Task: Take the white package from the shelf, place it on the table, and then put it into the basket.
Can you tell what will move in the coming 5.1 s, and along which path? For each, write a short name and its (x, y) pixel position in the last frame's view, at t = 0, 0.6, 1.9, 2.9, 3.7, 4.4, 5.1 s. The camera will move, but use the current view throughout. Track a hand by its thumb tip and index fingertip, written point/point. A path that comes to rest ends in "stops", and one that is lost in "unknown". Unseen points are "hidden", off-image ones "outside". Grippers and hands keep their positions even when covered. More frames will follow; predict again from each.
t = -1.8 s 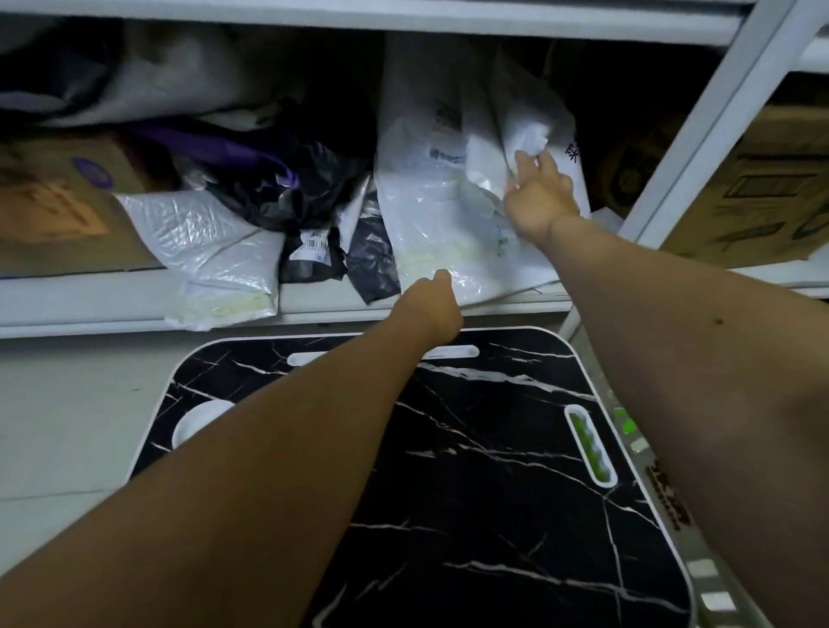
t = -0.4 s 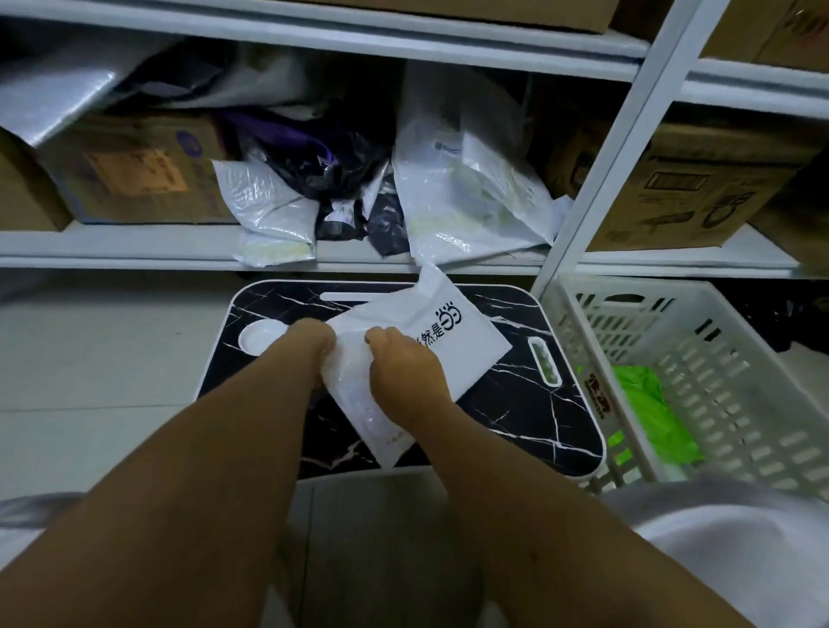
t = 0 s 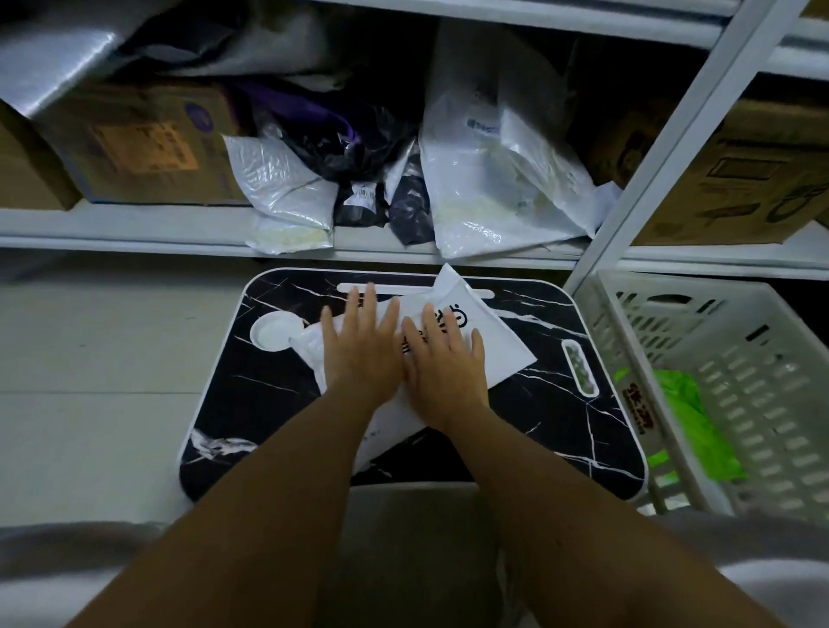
white mailer with black Chinese lettering: (412, 363) (407, 355) (411, 355) (410, 377) (414, 381) (421, 403) (420, 413)
left hand: (399, 331)/(391, 290) (399, 368)/(393, 334) (423, 348)/(397, 318) (421, 412)/(391, 346) (382, 368)/(373, 339) (428, 435)/(392, 358) (340, 412)/(298, 395)
right hand: (403, 356)/(409, 314) (406, 374)/(409, 341) (407, 322)/(424, 306) (403, 358)/(414, 333) (410, 350)/(414, 325) (411, 361)/(429, 331) (491, 375)/(517, 369)

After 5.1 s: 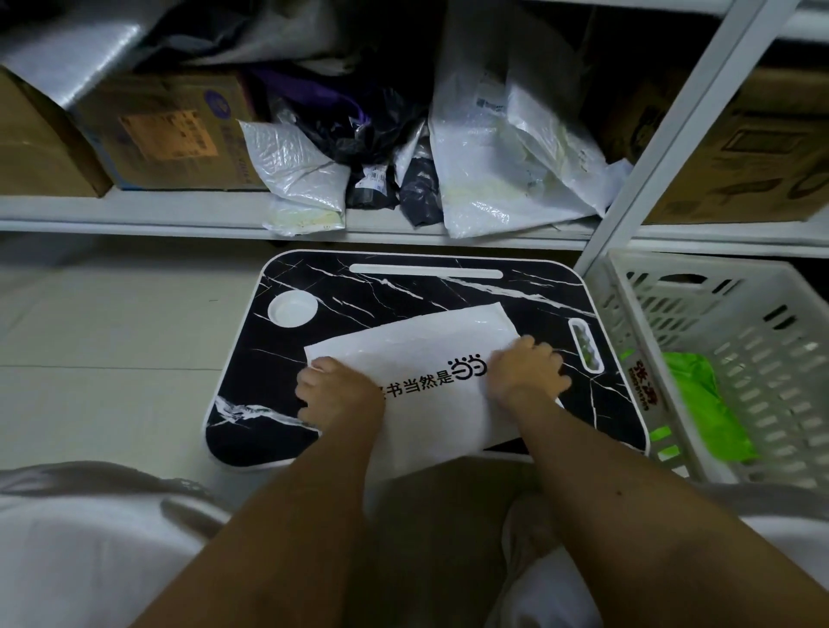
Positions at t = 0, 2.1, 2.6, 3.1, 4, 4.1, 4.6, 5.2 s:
white mailer with black Chinese lettering: (430, 386) hidden hidden (730, 467) stops
small white mailer with printed label: (551, 149) (551, 149) (551, 149) (551, 149) (569, 137) (565, 141) (551, 179) (454, 356)

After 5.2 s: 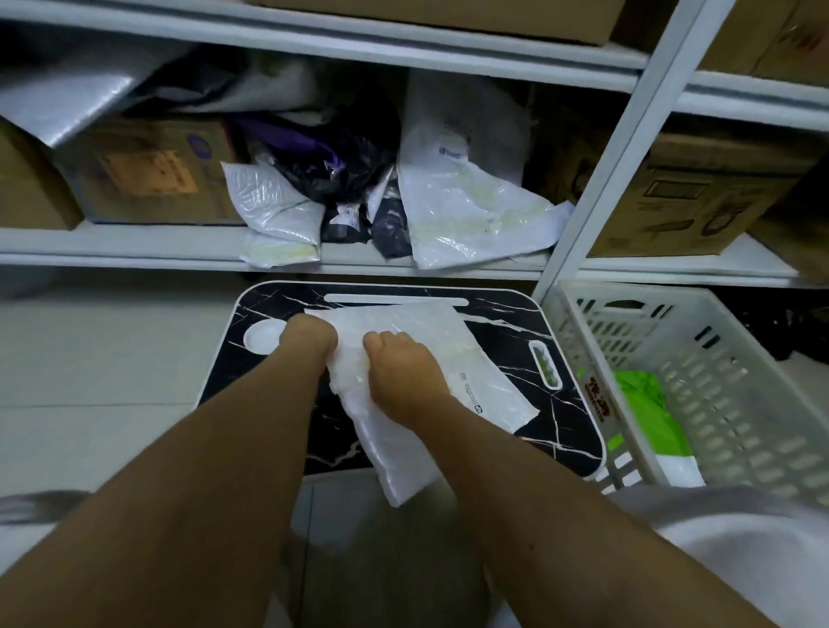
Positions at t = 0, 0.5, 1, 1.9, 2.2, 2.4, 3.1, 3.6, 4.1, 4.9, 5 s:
small white mailer with printed label: (421, 382) (410, 385) (409, 387) (409, 397) (406, 398) (406, 396) (405, 384) (400, 383) (421, 359) (650, 355) (653, 367)
left hand: (329, 326)/(317, 326) (377, 379)/(366, 340) (378, 394)/(366, 377) (396, 342)/(389, 319) (399, 347)/(376, 318) (395, 352)/(358, 324) (397, 433)/(367, 375) (339, 394)/(304, 388) (356, 358)/(344, 349) (626, 331)/(625, 332) (633, 343)/(632, 344)
right hand: (378, 365)/(368, 351) (379, 388)/(387, 351) (389, 395)/(392, 381) (400, 339)/(410, 325) (402, 341)/(428, 319) (414, 338)/(437, 317) (417, 404)/(435, 368) (474, 378)/(497, 374) (508, 348)/(517, 323) (767, 379)/(769, 376) (751, 389)/(754, 393)

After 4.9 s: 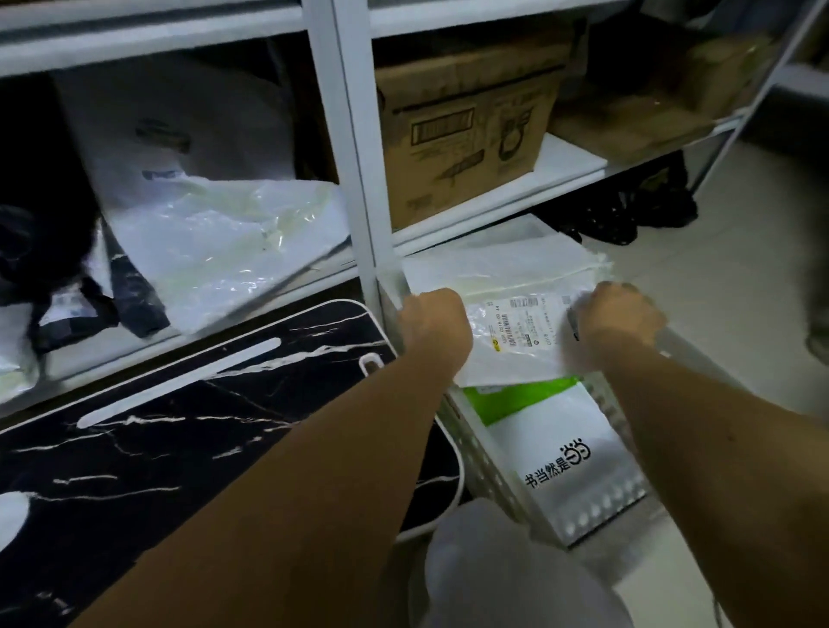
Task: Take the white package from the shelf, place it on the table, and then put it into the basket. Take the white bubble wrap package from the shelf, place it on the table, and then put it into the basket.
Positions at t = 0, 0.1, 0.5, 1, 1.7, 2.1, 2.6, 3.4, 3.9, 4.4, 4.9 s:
small white mailer with printed label: (505, 311) (515, 320) (502, 357) (503, 369) (519, 338) stops
large white bubble mailer with yellowish tape: (207, 201) (207, 201) (207, 201) (207, 201) (207, 201) (207, 201) (207, 201) (207, 201) (222, 199) (218, 167) (125, 235)
left hand: (442, 318)/(445, 317) (460, 323)/(464, 322) (482, 346)/(479, 355) (478, 364)/(467, 360) (474, 308)/(475, 306) (313, 291)/(318, 280) (172, 327)/(168, 326) (167, 341)/(183, 351) (175, 346)/(185, 350) (151, 270)/(170, 294) (48, 267)/(97, 299)
right hand: (602, 305)/(607, 298) (597, 317)/(603, 318) (560, 352)/(564, 346) (463, 403)/(470, 378) (491, 319)/(494, 320) (366, 263)/(370, 259) (261, 318)/(238, 292) (253, 331)/(249, 303) (233, 307)/(232, 261) (219, 217)/(230, 208) (92, 330)/(90, 298)

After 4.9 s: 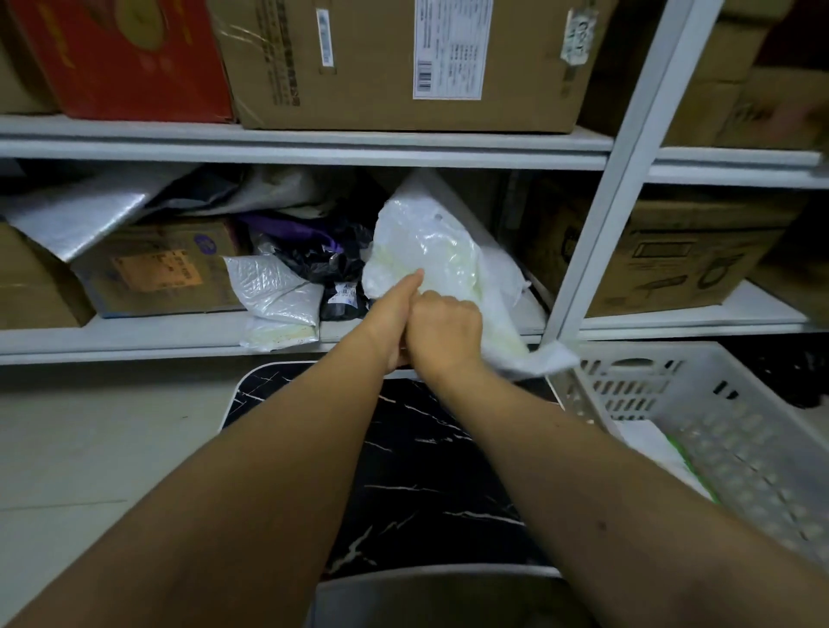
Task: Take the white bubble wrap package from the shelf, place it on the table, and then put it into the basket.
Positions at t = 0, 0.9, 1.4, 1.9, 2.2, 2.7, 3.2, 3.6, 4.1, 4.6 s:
large white bubble mailer with yellowish tape: (447, 265) (403, 414) (413, 419) (407, 429) (409, 444) (405, 456) stops
left hand: (424, 275)/(437, 302) (264, 391)/(218, 378) (314, 450)/(263, 444) (248, 461)/(242, 450) (231, 461)/(219, 451) (350, 465)/(326, 429) (347, 458)/(327, 458) (383, 424)/(361, 391) (383, 409)/(349, 386) (391, 400)/(358, 377)
right hand: (420, 320)/(423, 300) (443, 415)/(456, 415) (385, 440)/(414, 435) (426, 459)/(414, 443) (459, 516)/(468, 505) (357, 486)/(367, 440) (372, 465)/(391, 441) (392, 421)/(413, 386) (400, 415)/(424, 393) (448, 403)/(472, 376)

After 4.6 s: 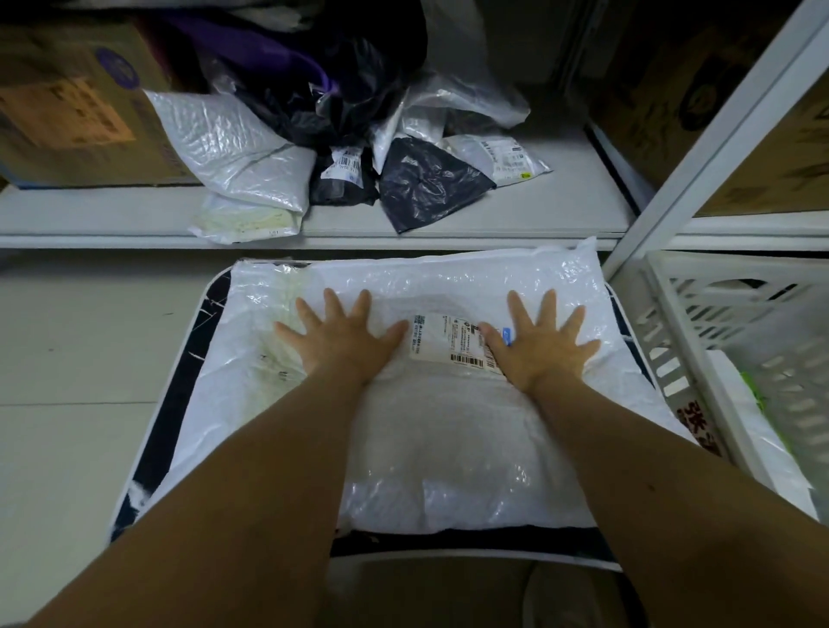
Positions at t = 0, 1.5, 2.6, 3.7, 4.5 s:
large white bubble mailer with yellowish tape: (421, 388) (427, 407) (428, 402) (424, 414) (427, 393)
left hand: (405, 320)/(362, 284) (366, 425)/(306, 394) (332, 352)/(274, 332) (189, 428)/(163, 419) (251, 379)/(252, 346)
right hand: (481, 326)/(515, 289) (430, 422)/(472, 378) (520, 340)/(542, 339) (627, 399)/(660, 370) (579, 359)/(566, 328)

